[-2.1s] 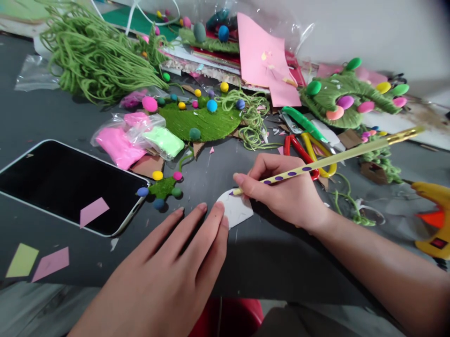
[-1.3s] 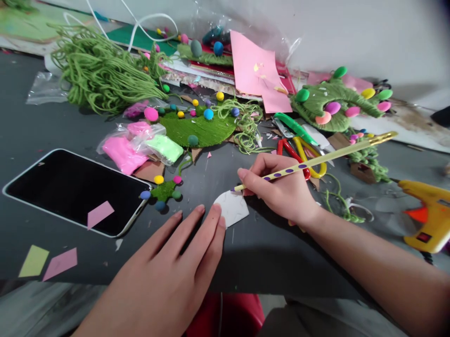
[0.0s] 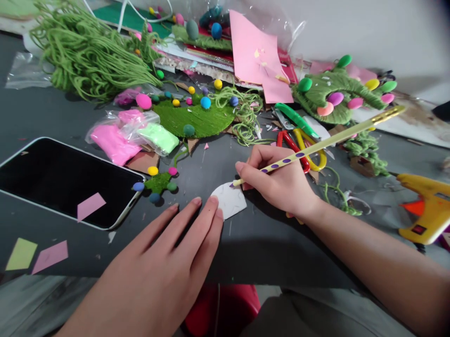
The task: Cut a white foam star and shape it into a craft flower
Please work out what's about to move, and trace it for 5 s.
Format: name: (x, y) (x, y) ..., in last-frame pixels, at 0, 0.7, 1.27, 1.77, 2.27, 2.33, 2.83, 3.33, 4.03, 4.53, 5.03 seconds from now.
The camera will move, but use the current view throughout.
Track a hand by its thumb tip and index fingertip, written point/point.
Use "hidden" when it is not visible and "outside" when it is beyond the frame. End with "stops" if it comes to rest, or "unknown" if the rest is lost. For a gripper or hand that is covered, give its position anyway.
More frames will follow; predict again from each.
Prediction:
yellow pencil with purple dots: (318, 147) (327, 145) (328, 141) (332, 141) (334, 142) (335, 140) (334, 138) (340, 141) (331, 145) (324, 139) (323, 146)
white foam piece: (229, 200) (229, 200) (229, 200) (229, 200) (229, 200) (229, 200) (229, 200) (229, 200) (226, 184) stops
right hand: (230, 168)/(251, 178) (232, 174)/(251, 184) (238, 173)/(254, 185) (242, 172)/(262, 183) (241, 174)/(261, 186) (242, 173)/(262, 185) (242, 172)/(263, 184) (242, 173)/(262, 184) (238, 173)/(254, 183) (240, 175)/(255, 186) (229, 181)/(250, 188)

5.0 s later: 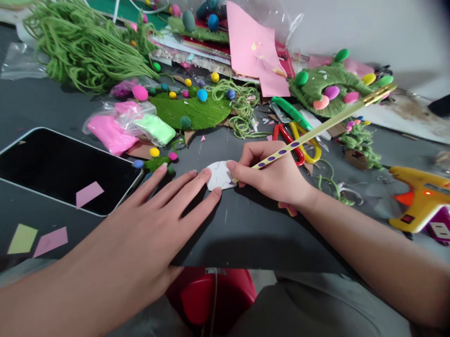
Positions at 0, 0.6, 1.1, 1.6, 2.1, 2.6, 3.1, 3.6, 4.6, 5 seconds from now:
yellow pencil with purple dots: (313, 135) (317, 136) (323, 151) (316, 144) (315, 141) (316, 141) (316, 140) (313, 141) (319, 137) (319, 136)
left hand: (187, 249)/(221, 197) (189, 251)/(220, 198) (201, 255)/(216, 192) (205, 246)/(220, 195) (197, 245)/(224, 196) (198, 243)/(230, 196) (196, 242)/(231, 195) (195, 241)/(230, 194) (195, 242)/(229, 195) (195, 246)/(230, 195)

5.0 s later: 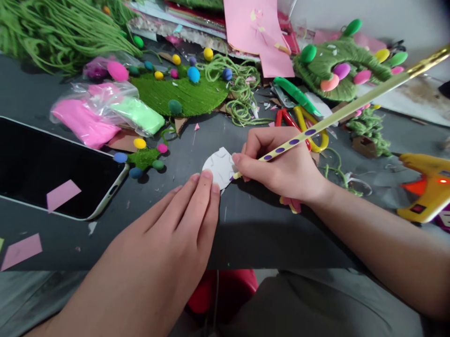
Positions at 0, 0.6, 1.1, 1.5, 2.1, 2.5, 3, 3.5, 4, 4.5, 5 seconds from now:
yellow pencil with purple dots: (337, 116) (338, 119) (328, 134) (323, 142) (350, 128) (341, 117) (338, 119) (338, 115) (343, 119) (340, 116) (338, 116)
white foam piece: (218, 168) (218, 168) (228, 174) (227, 172) (242, 173) (231, 170) stops
left hand: (191, 247)/(230, 190) (192, 246)/(228, 189) (195, 246)/(225, 193) (210, 251)/(233, 197) (236, 264)/(237, 190) (229, 264)/(230, 189) (223, 253)/(231, 187) (227, 265)/(229, 186) (222, 262)/(226, 187) (218, 253)/(224, 186) (219, 256)/(224, 186)
right hand: (229, 164)/(254, 172) (231, 161)/(256, 170) (217, 153)/(246, 165) (217, 148)/(238, 160) (253, 107)/(262, 138) (227, 159)/(251, 166) (224, 169)/(249, 173) (222, 171)/(251, 174) (234, 154)/(261, 164) (234, 161)/(254, 171) (233, 163)/(255, 172)

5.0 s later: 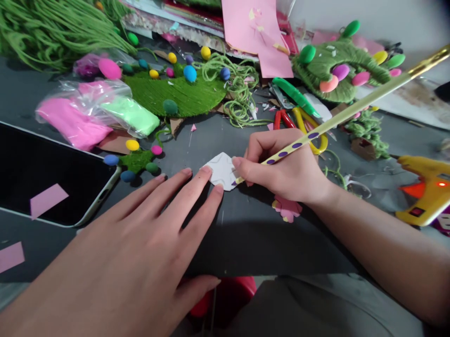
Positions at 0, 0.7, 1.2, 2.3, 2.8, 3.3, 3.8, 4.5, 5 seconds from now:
left hand: (216, 263)/(221, 190) (213, 261)/(222, 191) (208, 257)/(223, 191) (213, 260)/(222, 189) (210, 256)/(225, 191) (202, 253)/(222, 191) (203, 257)/(221, 192) stops
right hand: (231, 166)/(254, 176) (222, 166)/(254, 174) (220, 173)/(249, 178) (225, 169)/(255, 175) (225, 170)/(254, 179) (232, 158)/(255, 170) (231, 160)/(255, 170) (231, 162)/(254, 172) (229, 163)/(253, 173)

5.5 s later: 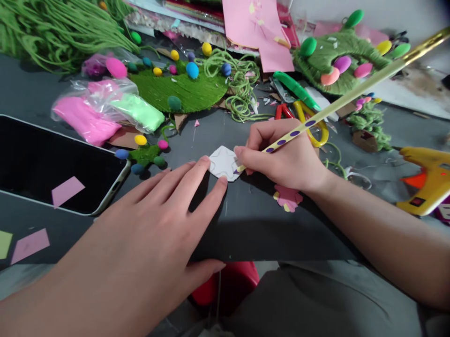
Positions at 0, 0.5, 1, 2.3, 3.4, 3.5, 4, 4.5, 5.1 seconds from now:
yellow pencil with purple dots: (340, 103) (345, 107) (346, 108) (351, 108) (352, 134) (309, 151) (248, 134) stops
white foam piece: (224, 164) (224, 164) (224, 164) (224, 164) (224, 164) (224, 164) (224, 164) (263, 194) (269, 226)
left hand: (207, 240)/(224, 183) (206, 240)/(222, 181) (206, 239)/(224, 182) (211, 246)/(226, 183) (239, 239)/(226, 185) (232, 213)/(216, 192) (225, 184)/(208, 165) (275, 202)/(277, 188) (287, 229)/(297, 220)
right hand: (231, 155)/(255, 164) (233, 145)/(257, 155) (238, 142)/(262, 154) (246, 135)/(265, 149) (243, 116)/(256, 130) (247, 116)/(246, 111) (277, 108)/(276, 61) (442, 67)/(402, 98) outside/(398, 101)

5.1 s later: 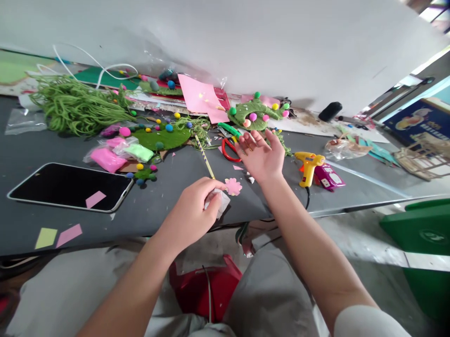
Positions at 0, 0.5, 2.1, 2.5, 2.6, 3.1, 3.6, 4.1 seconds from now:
white foam piece: (219, 202) (221, 199) hidden hidden hidden (202, 187) (199, 177) (177, 158)
red and yellow scissors: (231, 146) (231, 146) (231, 146) (231, 146) (231, 146) (230, 145) (230, 123) (236, 140)
short green yarn strand: hidden hidden (291, 244) (204, 185) stops
left hand: (220, 194)/(228, 192) (225, 189)/(223, 175) (287, 238)/(287, 248) (196, 178)/(190, 169) (196, 173)/(191, 173) (204, 179)/(200, 164) (196, 170)/(189, 162) (168, 155)/(158, 152)
right hand: (264, 128)/(254, 136) (287, 122)/(275, 129) outside (351, 88)/(311, 104) (284, 116)/(276, 124) (233, 154)/(240, 152) (237, 131)/(243, 142) (221, 162)/(230, 160)

